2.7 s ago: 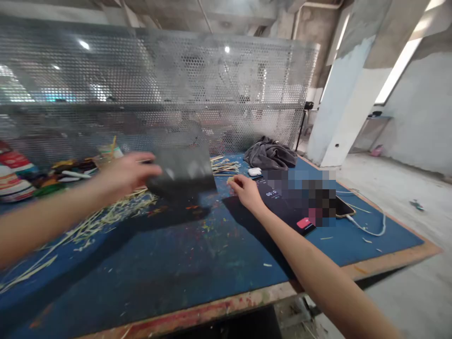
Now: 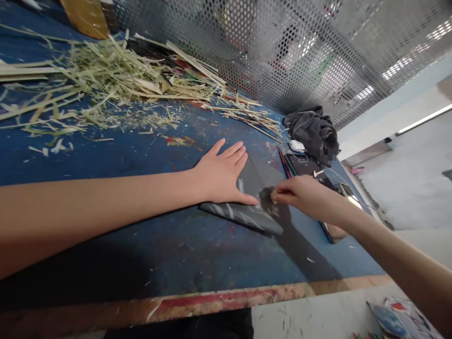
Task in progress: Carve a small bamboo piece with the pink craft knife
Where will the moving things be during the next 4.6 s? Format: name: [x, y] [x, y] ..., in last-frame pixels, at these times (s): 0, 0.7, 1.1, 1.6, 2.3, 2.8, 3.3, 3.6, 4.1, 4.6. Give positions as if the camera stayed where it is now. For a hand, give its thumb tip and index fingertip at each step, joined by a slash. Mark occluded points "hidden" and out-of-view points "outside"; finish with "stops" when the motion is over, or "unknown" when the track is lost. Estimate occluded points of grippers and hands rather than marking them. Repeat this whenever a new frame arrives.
dark grey sandpaper sheet with yellow back: [246, 196] [246, 196] [245, 194] [244, 191] [243, 190] [246, 190] [245, 189] [245, 188] [246, 188] [238, 185]
small pale bamboo piece: [273, 196] [265, 190] hidden hidden hidden hidden hidden hidden [293, 187] [297, 187]
right hand: [275, 196]/[283, 206] [266, 191]/[277, 201] [251, 166]/[258, 174] [245, 152]/[250, 160] [251, 158]/[256, 166] [257, 169]/[263, 179] [271, 201]/[278, 212] [248, 156]/[251, 165] [292, 183]/[290, 199] [307, 178]/[292, 196]

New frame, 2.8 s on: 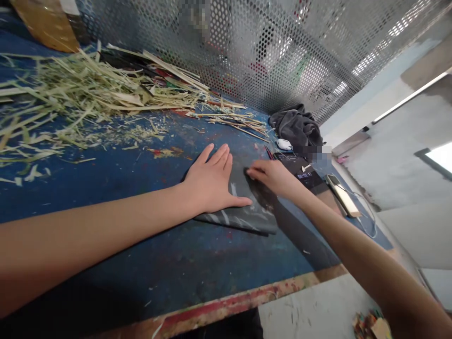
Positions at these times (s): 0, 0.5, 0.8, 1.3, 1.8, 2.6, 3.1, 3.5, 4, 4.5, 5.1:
small pale bamboo piece: hidden hidden hidden [283, 187] [284, 189] [292, 224] [267, 206] [259, 183] [252, 182] [258, 179] [271, 173]
right hand: [248, 172]/[254, 182] [264, 202]/[272, 212] [237, 161]/[242, 169] [281, 184]/[281, 199] [292, 180]/[280, 198] [300, 217]/[279, 225] [264, 212]/[274, 208] [267, 182]/[260, 184] [250, 183]/[251, 167] [257, 184]/[256, 175] [271, 176]/[269, 172]

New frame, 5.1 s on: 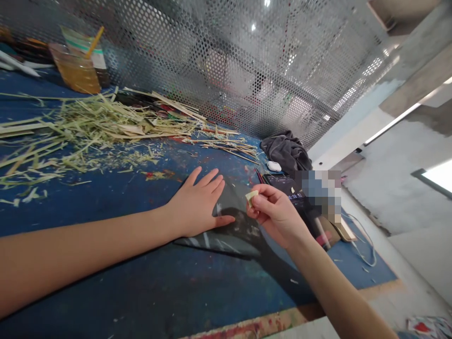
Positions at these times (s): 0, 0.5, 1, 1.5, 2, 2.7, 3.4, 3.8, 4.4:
dark grey sandpaper sheet with yellow back: [227, 217] [226, 219] [226, 219] [227, 215] [226, 217] [225, 219] [223, 216] [222, 212] [218, 213]
small pale bamboo piece: [251, 196] [247, 212] [234, 196] [228, 181] [230, 191] [226, 183] hidden hidden hidden
left hand: [234, 218]/[224, 184] [236, 221]/[228, 184] [236, 218]/[222, 178] [236, 219]/[222, 179] [236, 222]/[222, 179] [235, 224]/[221, 180] [232, 219]/[222, 178] [230, 217]/[222, 178] [226, 216]/[219, 177]
right hand: [250, 200]/[251, 195] [247, 216]/[248, 221] [238, 197]/[240, 202] [231, 182]/[231, 189] [231, 191]/[233, 198] [228, 182]/[232, 192] [232, 185]/[234, 192] [241, 205]/[244, 211] [236, 196]/[237, 200]

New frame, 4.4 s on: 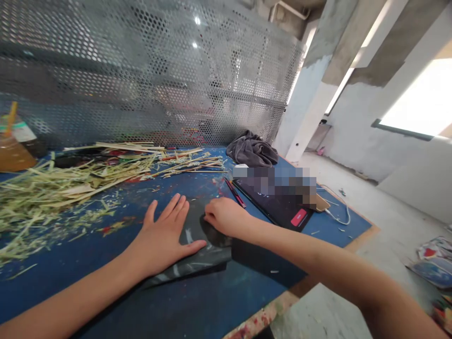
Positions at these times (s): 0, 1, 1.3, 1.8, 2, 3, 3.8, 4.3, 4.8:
right hand: [206, 217]/[210, 219] [219, 237]/[224, 243] [190, 208]/[192, 203] [206, 220]/[210, 224] [189, 204]/[193, 206] [214, 237]/[221, 242] [189, 206]/[196, 212] [207, 225]/[214, 232] [195, 201]/[199, 209]

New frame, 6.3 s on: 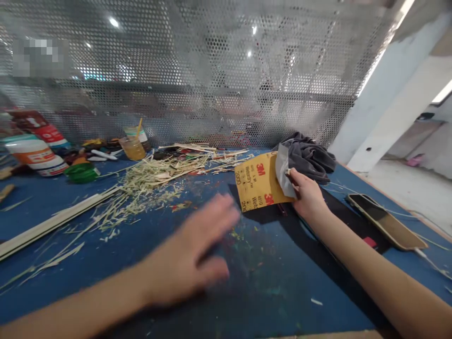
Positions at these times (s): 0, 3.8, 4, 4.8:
dark grey sandpaper sheet with yellow back: [263, 181] hidden [347, 148] [241, 283]
small pale bamboo piece: [289, 172] hidden hidden [258, 247]
left hand: [229, 267]/[238, 219] [190, 224]/[205, 209] [176, 201]/[187, 177] [187, 268]/[200, 258]

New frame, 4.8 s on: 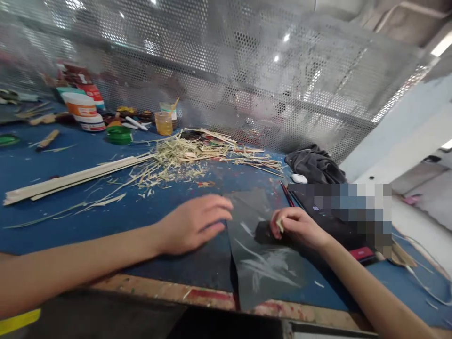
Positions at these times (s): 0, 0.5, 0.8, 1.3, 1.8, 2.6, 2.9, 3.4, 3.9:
dark grey sandpaper sheet with yellow back: [261, 250] [249, 230] [242, 234] [238, 253] stops
small pale bamboo piece: [280, 225] [271, 211] [267, 232] hidden hidden hidden hidden hidden hidden
left hand: [223, 225]/[230, 222] [260, 296]/[262, 282] [257, 296]/[283, 266] [257, 259]/[260, 231] [256, 248]/[249, 208] stops
right hand: [282, 223]/[281, 234] [268, 212]/[270, 214] [267, 231]/[275, 242] [258, 209]/[261, 218] [256, 193]/[256, 200] [258, 212]/[260, 219] [261, 215]/[264, 224] [264, 230]/[266, 240] [255, 197]/[258, 205]

